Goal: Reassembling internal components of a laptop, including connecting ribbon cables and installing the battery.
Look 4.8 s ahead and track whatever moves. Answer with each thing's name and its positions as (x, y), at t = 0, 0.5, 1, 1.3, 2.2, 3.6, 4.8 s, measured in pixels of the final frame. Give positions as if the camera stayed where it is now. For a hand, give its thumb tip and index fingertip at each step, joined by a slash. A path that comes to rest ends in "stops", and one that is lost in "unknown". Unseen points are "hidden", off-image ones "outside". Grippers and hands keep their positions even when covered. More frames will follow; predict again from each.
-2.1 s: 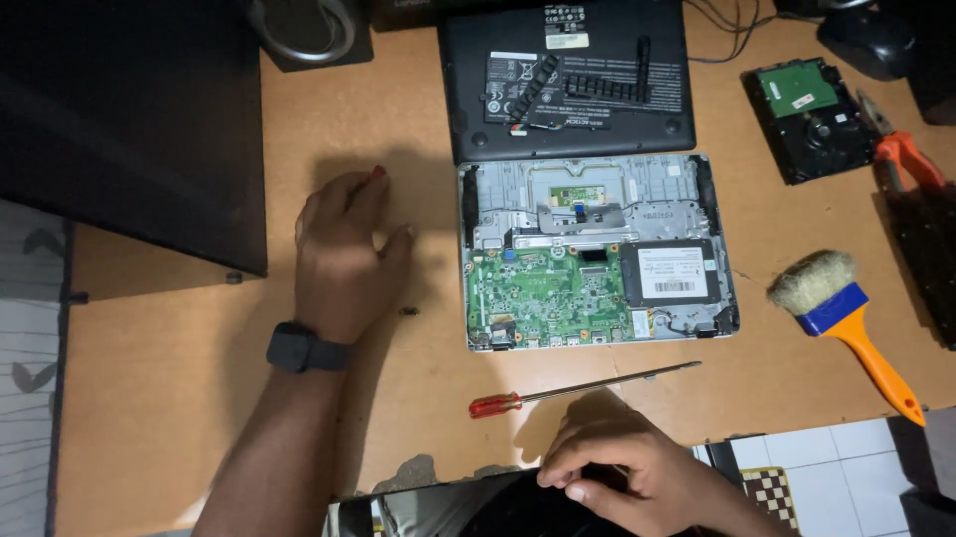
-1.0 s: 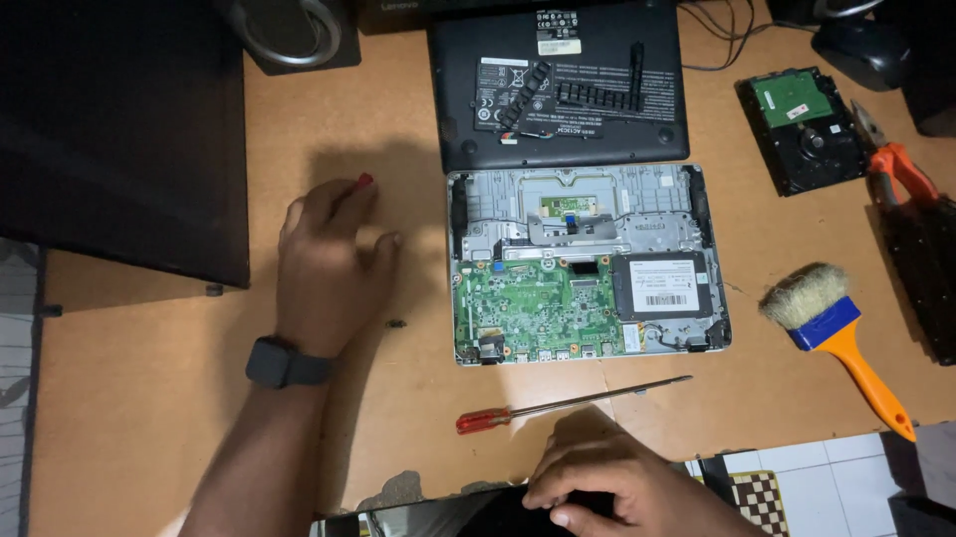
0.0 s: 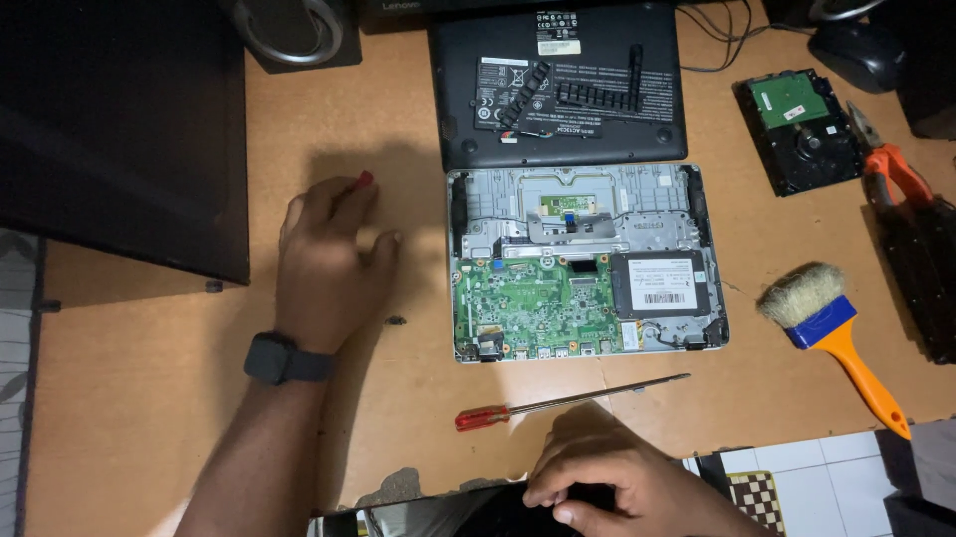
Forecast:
small red screwdriver: (358, 183) (358, 183) (358, 183) (358, 183) (358, 183) (362, 176) (382, 224)
left hand: (382, 233)/(373, 188) (385, 233)/(370, 185) (389, 237)/(371, 184) (391, 236)/(373, 185) (388, 236)/(370, 186) (354, 216)/(372, 183) (375, 236)/(402, 220)
right hand: (548, 511)/(526, 506) (549, 507)/(528, 502) (549, 506)/(526, 503) (549, 506)/(526, 502) (543, 510)/(520, 506) (553, 496)/(531, 505) (583, 409)/(565, 394)

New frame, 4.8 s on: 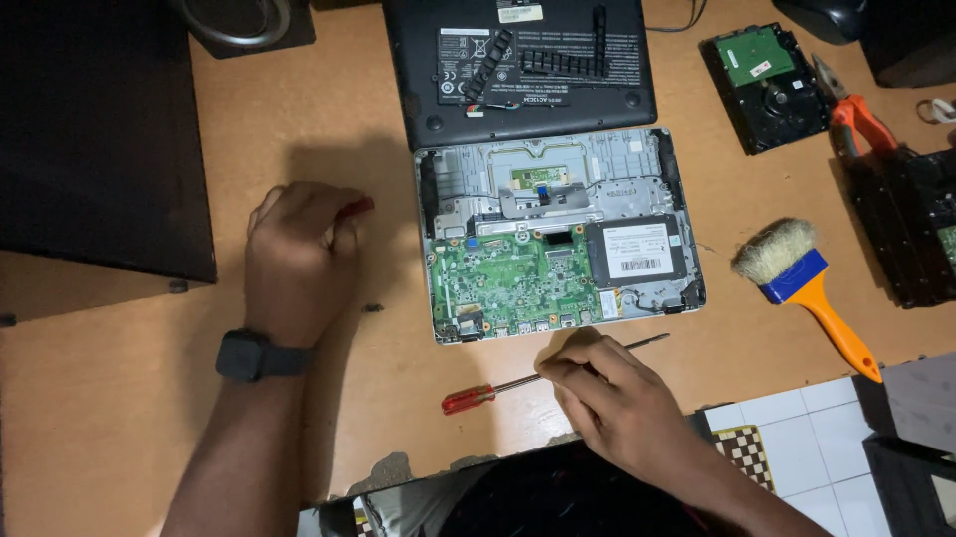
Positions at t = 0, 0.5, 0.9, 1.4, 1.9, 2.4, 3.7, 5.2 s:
large black L-shaped plastic bracket: (581, 64) (581, 64) (581, 64) (581, 64) (563, 74) (675, 260) (668, 382) (636, 270)
small red screwdriver: (347, 212) (322, 215) stops
left hand: (338, 224)/(364, 206) (460, 265)/(466, 226) (456, 274)/(466, 234) (452, 267)/(464, 227) (418, 249)/(433, 222) (426, 263)/(431, 232) (383, 236)/(399, 222) (388, 230)/(402, 212)
right hand: (560, 383)/(542, 369) (580, 386)/(564, 371) (683, 403)/(668, 382) (739, 253)/(731, 209) (577, 95)/(573, 62) (682, 289)/(686, 229) (666, 405)/(671, 366) (656, 303)/(643, 269)

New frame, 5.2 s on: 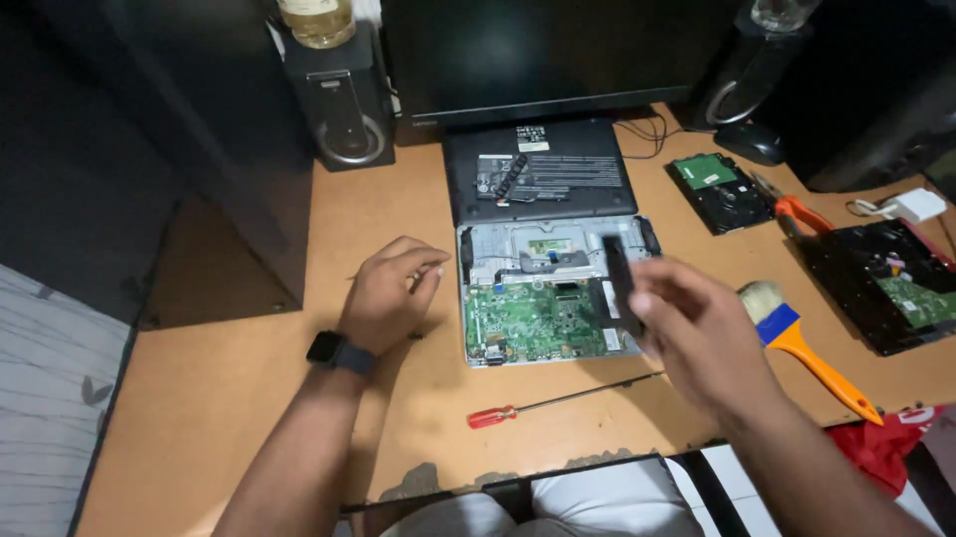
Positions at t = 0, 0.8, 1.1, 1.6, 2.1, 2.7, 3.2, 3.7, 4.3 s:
large black L-shaped plastic bracket: (621, 286) (543, 247) (552, 258) (532, 285) (486, 244) (505, 228) (477, 242) stops
left hand: (437, 270)/(449, 257) (496, 282)/(508, 267) (506, 291)/(513, 279) (542, 339)/(537, 288) (480, 290)/(470, 257) (456, 253)/(455, 232) (453, 273)/(465, 257) stops
right hand: (636, 303)/(626, 283) (561, 266)/(547, 256) (563, 281)/(536, 274) (526, 333)/(546, 300) (546, 284)/(535, 263) (549, 271)/(558, 257) (527, 274)/(527, 260) stops

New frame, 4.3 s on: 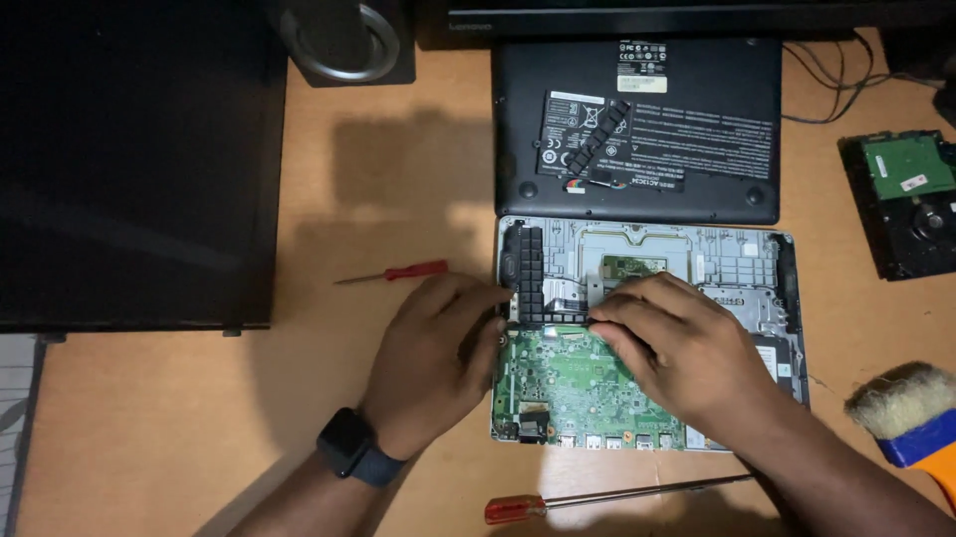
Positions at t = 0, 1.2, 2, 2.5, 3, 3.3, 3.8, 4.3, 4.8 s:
large black L-shaped plastic bracket: (532, 295) hidden (784, 369) (756, 301) (783, 304) (786, 294) (800, 306) (798, 311) (824, 318)
left hand: (497, 320)/(509, 295) (493, 324)/(507, 301) (848, 478)/(800, 423) (723, 332)/(721, 316) (750, 341)/(760, 314) (752, 330)/(757, 316) (762, 337)/(771, 329) (765, 337)/(768, 332) (796, 349)/(785, 336)
right hand: (593, 334)/(594, 312) (835, 256)/(842, 240) (739, 426)/(726, 441) (886, 493)/(868, 462) (887, 493)/(852, 464) (889, 494)/(853, 467) (890, 494)/(852, 471) (878, 492)/(842, 473) (870, 491)/(840, 463)

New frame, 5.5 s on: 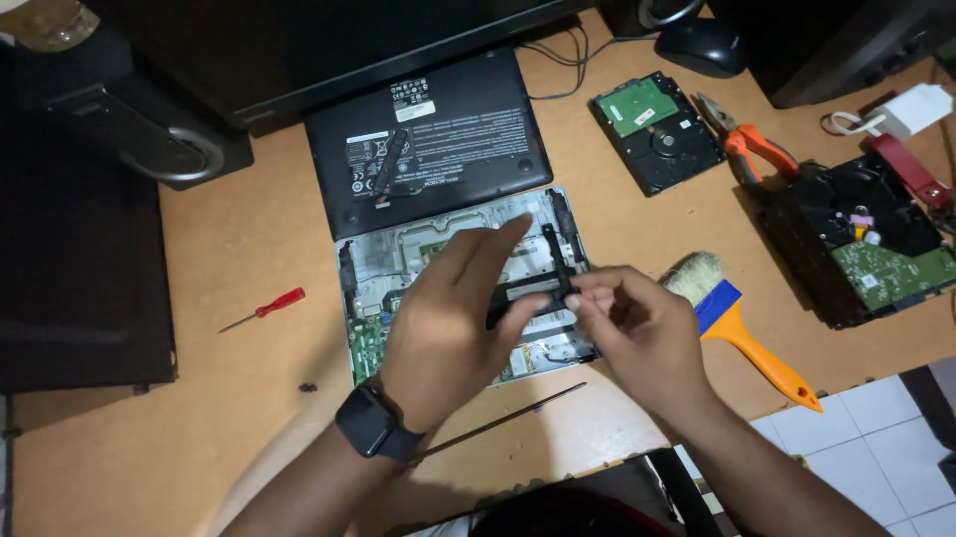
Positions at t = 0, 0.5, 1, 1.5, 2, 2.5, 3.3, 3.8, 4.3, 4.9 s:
large black L-shaped plastic bracket: (547, 294) (544, 253) (547, 254) (548, 254) (553, 251) (553, 250) (507, 263) stops
small black ribbed plastic bracket: (390, 161) (390, 161) (390, 161) (390, 161) (390, 161) (390, 161) (390, 161) (386, 162) (368, 180) (327, 277)
left hand: (548, 303)/(532, 234) (518, 274)/(518, 248) (520, 271)/(525, 247) (523, 270)/(528, 250) (523, 273)/(533, 265) (511, 265)/(531, 261) (261, 367)/(268, 330) (389, 211)/(373, 193) (356, 216)/(347, 211) (308, 315)/(311, 321)
right hand: (575, 301)/(575, 285) (617, 243)/(608, 225) (629, 238)/(623, 227) (615, 248)/(600, 240) (591, 265)/(568, 257) (596, 263)/(577, 251) (627, 269)/(603, 262) (620, 337)/(602, 334) (607, 335)/(586, 326) (343, 304)/(325, 258)

